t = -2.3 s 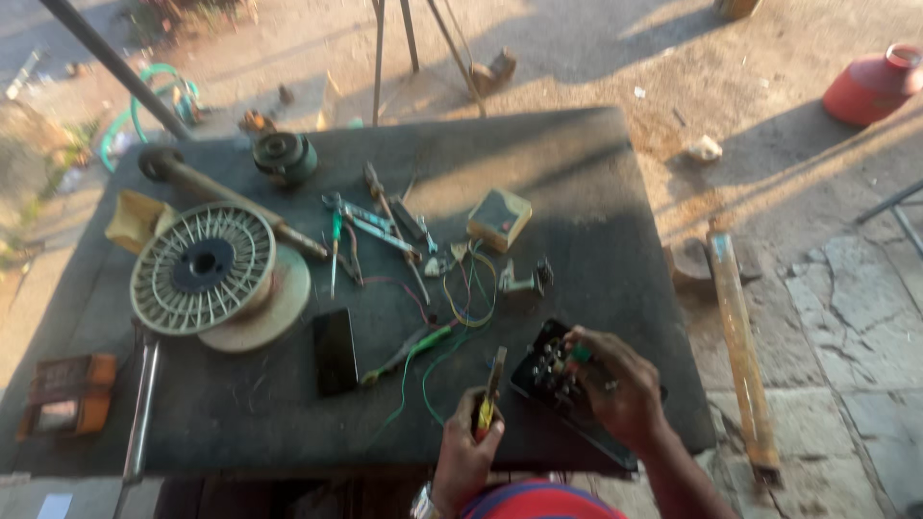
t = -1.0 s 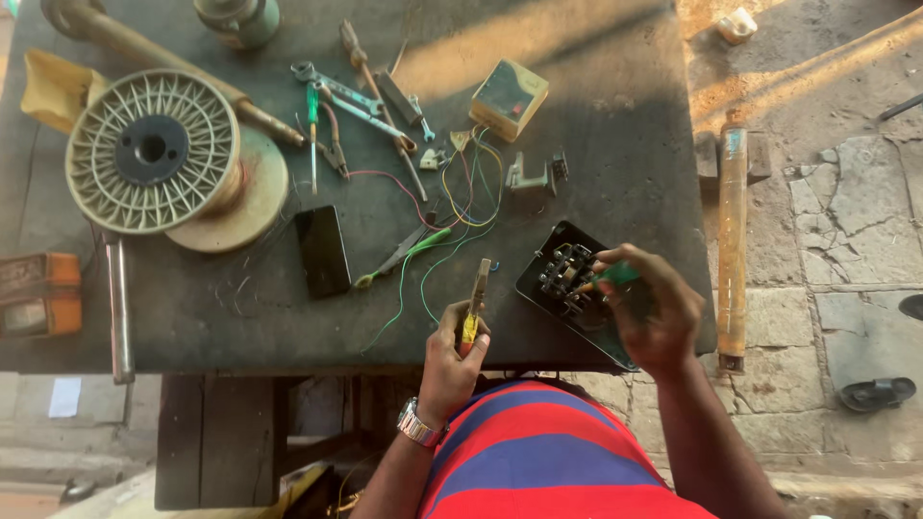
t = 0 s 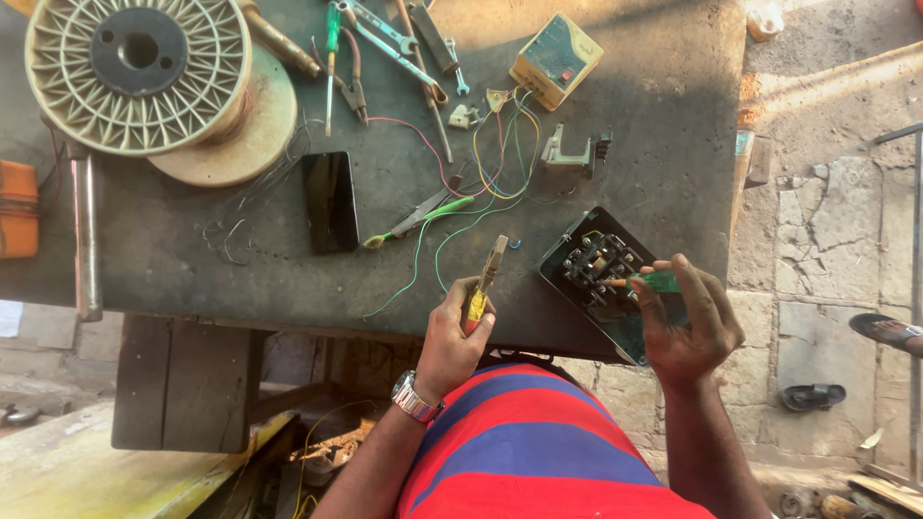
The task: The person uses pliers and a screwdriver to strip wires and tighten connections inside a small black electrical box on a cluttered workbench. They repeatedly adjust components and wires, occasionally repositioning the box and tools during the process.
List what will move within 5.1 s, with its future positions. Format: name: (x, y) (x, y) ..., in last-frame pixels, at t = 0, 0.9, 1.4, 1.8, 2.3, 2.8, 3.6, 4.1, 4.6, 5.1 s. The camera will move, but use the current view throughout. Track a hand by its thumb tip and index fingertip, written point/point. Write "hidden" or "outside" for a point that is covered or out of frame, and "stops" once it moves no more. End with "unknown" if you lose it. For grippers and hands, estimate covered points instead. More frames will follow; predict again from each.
red and yellow handled pliers: (485, 284) (554, 292) (691, 291) (722, 311) (674, 288) (660, 275) (651, 300) (671, 304) (661, 297) (664, 294)
large green-handled screwdriver: (645, 283) (663, 275) (662, 288) (662, 291) (662, 295) (665, 291) (653, 279) (659, 278) hidden hidden
left hand: (489, 314)/(487, 286) (522, 329)/(545, 276) (632, 330)/(681, 260) (650, 337)/(723, 266) (613, 319)/(675, 249) (604, 309)/(647, 238) (587, 333)/(643, 260) (598, 332)/(667, 258) (591, 331)/(661, 252) (595, 322)/(663, 250)
right hand: (636, 282)/(671, 262) (642, 265)/(635, 251) (633, 278)/(622, 268) (621, 273)/(618, 266) (629, 282)/(617, 281) (640, 281)/(619, 277) (620, 272)/(621, 265) (625, 271)/(620, 260) (619, 276)/(618, 268) (629, 277)/(622, 274)

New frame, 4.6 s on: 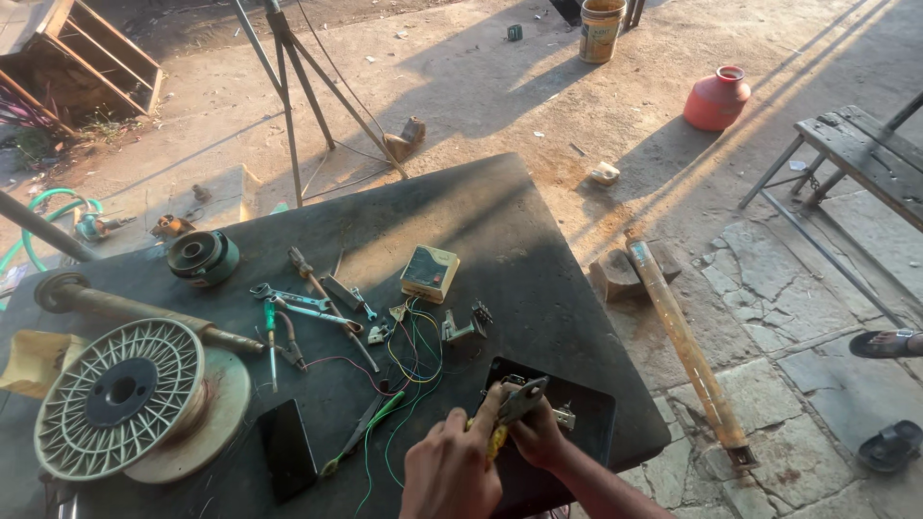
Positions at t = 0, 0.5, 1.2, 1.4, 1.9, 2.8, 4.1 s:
red and yellow handled pliers: (513, 409) (507, 406) (513, 408) (507, 413) (471, 409) (437, 451) (431, 456)
left hand: (479, 461)/(494, 377) (472, 452)/(486, 377) (477, 451)/(487, 380) (467, 460)/(479, 389) (446, 460)/(445, 380) (427, 503)/(418, 425) (417, 509)/(410, 433)
right hand: (488, 407)/(486, 401) (490, 405)/(489, 404) (485, 406)/(474, 390) (479, 409)/(476, 411) (504, 415)/(479, 377) (510, 403)/(502, 401) (487, 408)/(478, 393)

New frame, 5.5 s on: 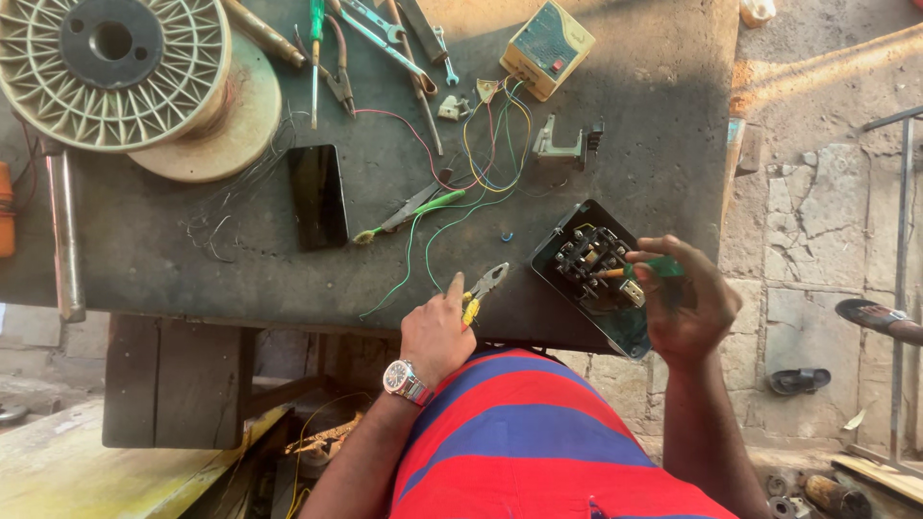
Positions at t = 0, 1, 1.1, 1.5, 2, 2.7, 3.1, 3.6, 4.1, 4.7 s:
red and yellow handled pliers: (479, 294) (482, 288) (487, 269) (459, 247) stops
large green-handled screwdriver: (645, 270) (643, 279) (640, 286) hidden hidden hidden hidden hidden (651, 298) (667, 306)
left hand: (461, 327)/(456, 272) (465, 326)/(463, 271) (479, 305)/(474, 259) (628, 283)/(610, 205) (745, 296)/(739, 295) (763, 367)/(775, 316) (709, 332)/(751, 308) (676, 313)/(685, 254) (584, 286)/(586, 271) (547, 278)/(573, 265)
right hand: (642, 268)/(664, 240) (639, 263)/(669, 243) (657, 275)/(666, 253) (660, 270)/(632, 278) (679, 269)/(651, 249) (658, 284)/(652, 261) (669, 264)/(645, 246) (662, 284)/(637, 281) (652, 296)/(635, 289) (669, 311)/(677, 285)

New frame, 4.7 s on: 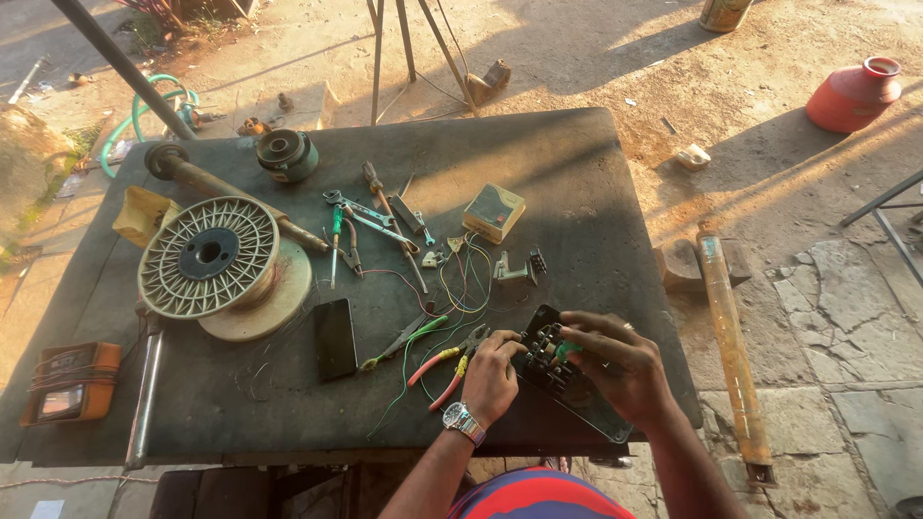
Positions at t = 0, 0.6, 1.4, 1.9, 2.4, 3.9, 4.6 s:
left hand: (506, 365)/(523, 351) (514, 359)/(529, 340) (539, 365)/(570, 328) (534, 367)/(566, 326) (532, 368)/(565, 326) (542, 369)/(566, 323) (538, 368)/(572, 322)
right hand: (571, 356)/(564, 332) (574, 356)/(571, 335) (581, 347)/(574, 329) (587, 341)/(583, 319) (573, 336)/(569, 315) (567, 352)/(557, 330) (581, 349)/(570, 329)

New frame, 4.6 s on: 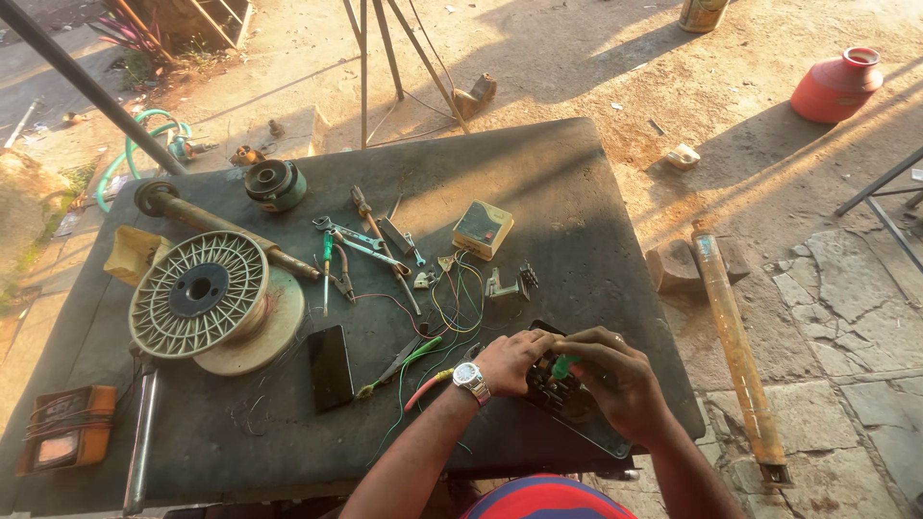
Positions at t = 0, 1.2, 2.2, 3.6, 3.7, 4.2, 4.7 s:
large green-handled screwdriver: (562, 366) (643, 360) (667, 353) (569, 367) (572, 366) (559, 368) (532, 359)
black electrical box: (580, 392) (582, 385) (604, 337) (561, 300) stops
black contactor block with terminals: (551, 375) (489, 378) (457, 421) (523, 382) stops
left hand: (533, 387)/(563, 338) (474, 422)/(489, 326) (483, 425)/(458, 386) (525, 416)/(509, 365) (523, 419)/(511, 370) (521, 419)/(515, 379) (519, 418)/(495, 361)
right hand: (570, 369)/(558, 349) (620, 363)/(625, 344) (644, 339)/(651, 329) (606, 356)/(581, 365) (614, 354)/(580, 356) (597, 367)/(572, 350) (559, 341)/(550, 339)

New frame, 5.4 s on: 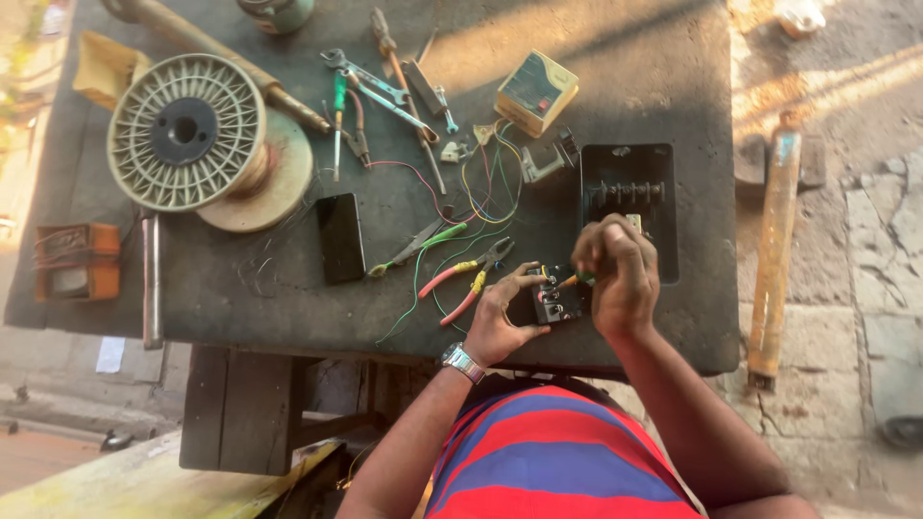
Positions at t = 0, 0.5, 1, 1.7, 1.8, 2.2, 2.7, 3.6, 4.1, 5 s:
large green-handled screwdriver: (580, 278) (579, 278) (573, 280) (563, 275) (569, 274) (561, 285) (570, 284) (576, 289) (559, 300) (618, 272)
left hand: (548, 334)/(545, 278) (550, 337)/(546, 283) (540, 335)/(547, 278) (533, 337)/(537, 281) (533, 336)/(537, 280) (541, 336)/(534, 271) (547, 299)/(526, 259) (551, 318)/(537, 266) (534, 325)/(527, 261) (534, 303)/(525, 271)
right hand: (617, 231)/(605, 254) (581, 258)/(578, 229) (576, 269)/(571, 244) (581, 273)/(577, 241) (574, 284)/(582, 248) (571, 291)/(575, 258) (580, 278)/(578, 249) (594, 286)/(582, 256) (557, 297)/(564, 271) (634, 262)/(655, 241)

